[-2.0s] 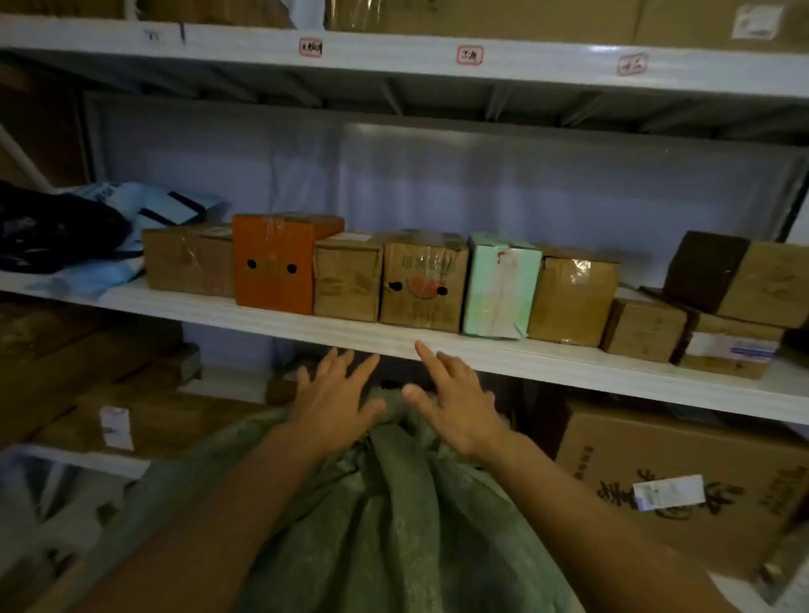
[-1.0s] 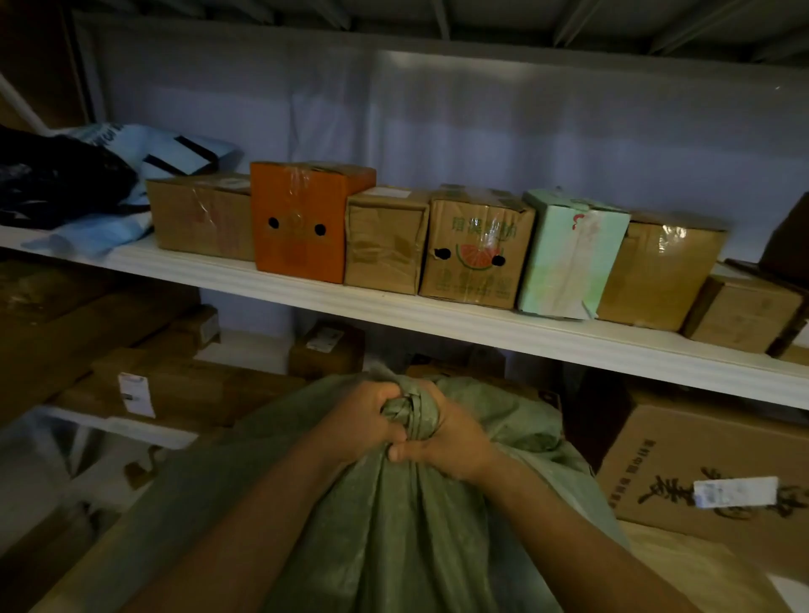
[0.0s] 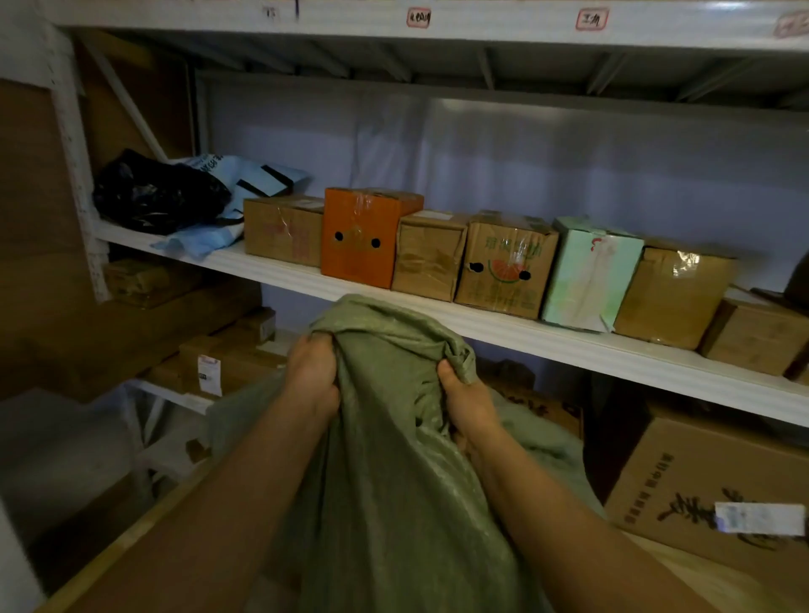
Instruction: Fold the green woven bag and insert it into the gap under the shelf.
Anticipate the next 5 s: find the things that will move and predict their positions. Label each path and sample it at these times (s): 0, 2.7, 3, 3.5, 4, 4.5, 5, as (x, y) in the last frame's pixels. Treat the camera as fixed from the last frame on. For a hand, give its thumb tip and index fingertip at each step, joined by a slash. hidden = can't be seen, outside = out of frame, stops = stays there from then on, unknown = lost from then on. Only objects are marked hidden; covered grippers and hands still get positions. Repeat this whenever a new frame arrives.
green woven bag: (398, 461) (375, 591) (300, 595) (292, 605) outside (300, 587) (352, 550)
left hand: (334, 332)/(339, 332) (395, 272)/(384, 309) (443, 478)/(428, 502) (377, 571)/(366, 562) outside/(152, 514) (247, 499)/(268, 492) (344, 442)/(351, 450)
right hand: (440, 361)/(436, 360) (461, 468)/(446, 467) (502, 553)/(483, 534) outside/(392, 528) (355, 484)/(384, 400) (350, 451)/(358, 445) (445, 406)/(455, 415)

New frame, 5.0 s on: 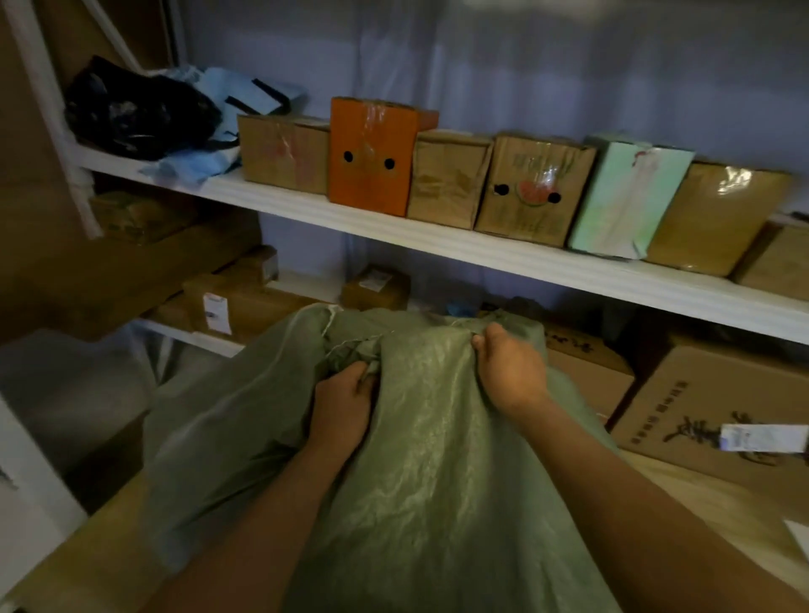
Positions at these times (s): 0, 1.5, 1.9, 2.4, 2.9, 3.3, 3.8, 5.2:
green woven bag: (392, 468) (515, 425) (542, 442) (562, 427) (538, 430) (586, 423) (599, 397) (597, 387)
left hand: (373, 368)/(380, 376) (520, 305)/(507, 268) (540, 391)/(515, 369) (620, 370)/(602, 292) (544, 338)/(548, 333) (652, 325)/(642, 324) (606, 222)/(604, 235) (645, 242)/(624, 252)
right hand: (475, 333)/(484, 342) (525, 304)/(526, 317) (602, 384)/(635, 367) (605, 330)/(617, 335) (645, 374)/(644, 373) (672, 296)/(662, 301) (789, 234)/(765, 239) (732, 269)/(734, 274)

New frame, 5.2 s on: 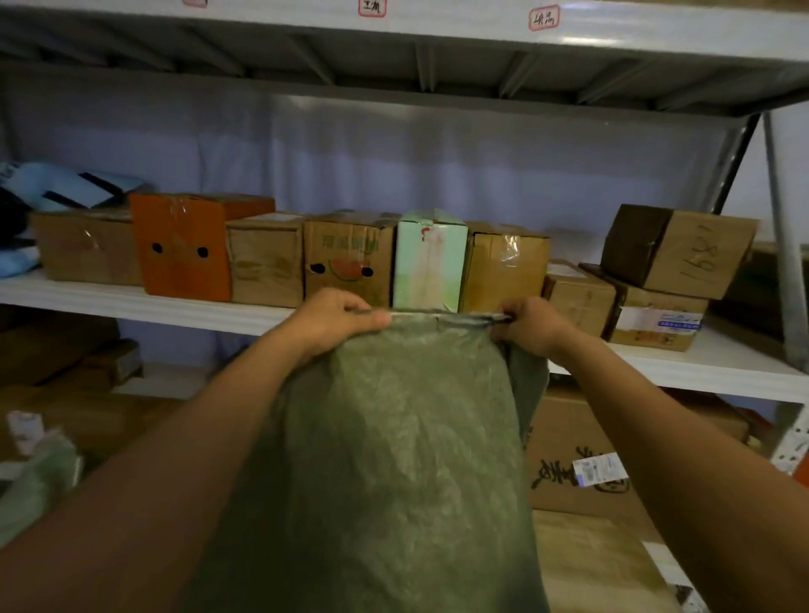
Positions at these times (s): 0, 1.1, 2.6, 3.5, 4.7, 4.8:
green woven bag: (379, 468) (360, 471) (329, 475) (355, 442) (330, 471) (332, 466)
left hand: (393, 317)/(385, 326) (354, 337)/(353, 343) (292, 332)/(293, 352) (339, 283)/(340, 292) (264, 337)/(250, 354) (287, 296)/(285, 311)
right hand: (488, 328)/(491, 332) (432, 299)/(437, 299) (399, 320)/(410, 327) (449, 268)/(452, 268) (389, 326)/(395, 314) (395, 303)/(401, 292)

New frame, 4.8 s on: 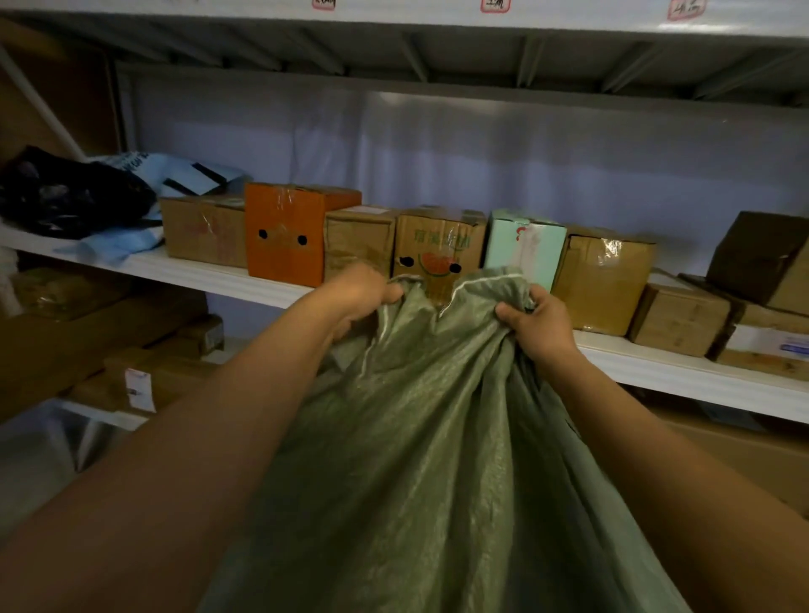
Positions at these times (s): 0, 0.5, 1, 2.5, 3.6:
green woven bag: (430, 455) (458, 449) (427, 485) (386, 539) (384, 504)
left hand: (399, 287)/(394, 301) (441, 290)/(454, 294) (451, 298)/(463, 320) (358, 402)/(367, 390) (309, 372)/(322, 369)
right hand: (498, 302)/(503, 291) (487, 266)/(485, 270) (423, 329)/(432, 314) (356, 410)/(371, 376) (411, 310)/(411, 281)

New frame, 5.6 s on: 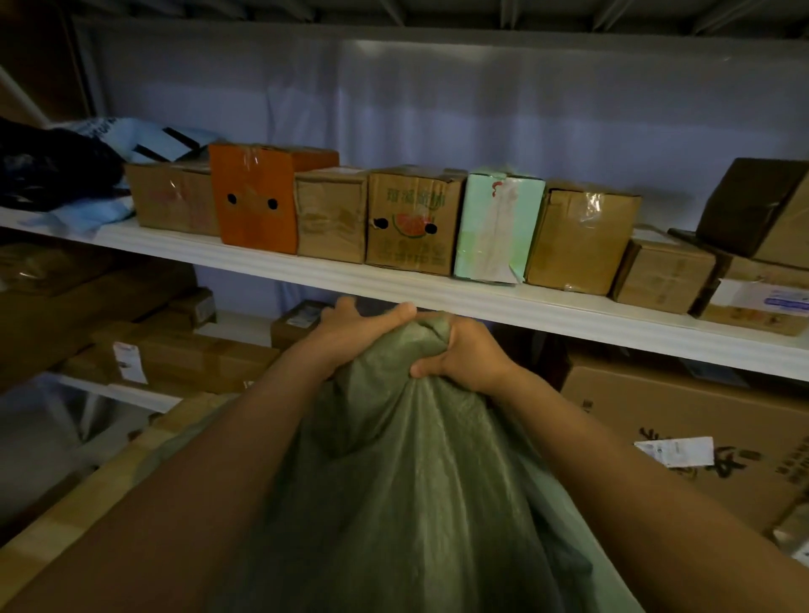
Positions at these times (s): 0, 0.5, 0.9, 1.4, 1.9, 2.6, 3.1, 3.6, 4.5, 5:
green woven bag: (411, 474) (423, 489) (431, 454) (431, 458) (438, 470) (424, 482) (414, 474) (403, 468) (389, 332) (378, 377)
left hand: (421, 311)/(373, 305) (423, 359)/(397, 324) (404, 278)/(366, 254) (390, 295)/(358, 271) (397, 333)/(363, 326) (400, 363)/(394, 341) (474, 406)/(442, 279) (426, 348)/(397, 278) (401, 258)/(342, 221) (413, 286)/(393, 288)
right hand: (407, 374)/(407, 320) (447, 409)/(469, 327) (506, 287)/(503, 285) (485, 319)/(481, 318) (513, 318)/(508, 318) (420, 359)/(414, 336) (431, 313)/(439, 296) (409, 316)/(409, 298) (455, 277)/(454, 248) (373, 309)/(408, 267)

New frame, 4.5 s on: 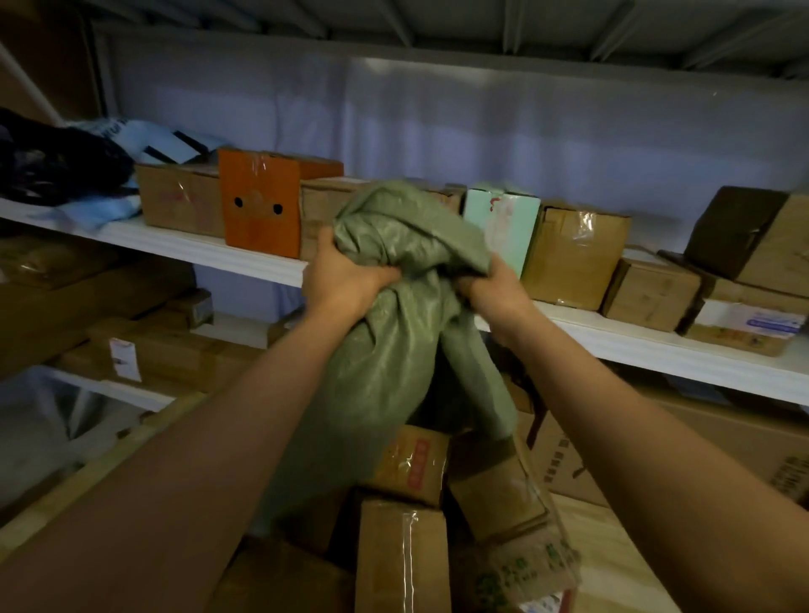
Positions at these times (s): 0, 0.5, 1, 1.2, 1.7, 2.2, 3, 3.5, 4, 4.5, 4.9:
green woven bag: (386, 335) (374, 377) (351, 348) (337, 311) (272, 305) (290, 285) (310, 223) (332, 230) (344, 211) (233, 155) (231, 164)
left hand: (401, 264)/(345, 227) (411, 292)/(392, 293) (349, 318)/(330, 333) (300, 284)/(312, 353) (243, 263)/(286, 278) (253, 250)/(299, 271) (257, 353)/(263, 364) (256, 368)/(251, 377) (233, 377)/(234, 384) (267, 320)/(258, 305) (307, 278)/(293, 267)
right hand: (451, 285)/(452, 257) (372, 310)/(406, 274) (376, 276)/(430, 255) (342, 240)/(405, 220) (263, 270)/(278, 283) (280, 265)/(273, 276) (308, 201)/(329, 194) (325, 202)/(362, 186) (329, 189)/(368, 168) (212, 103)/(257, 128) (243, 118)/(238, 134)

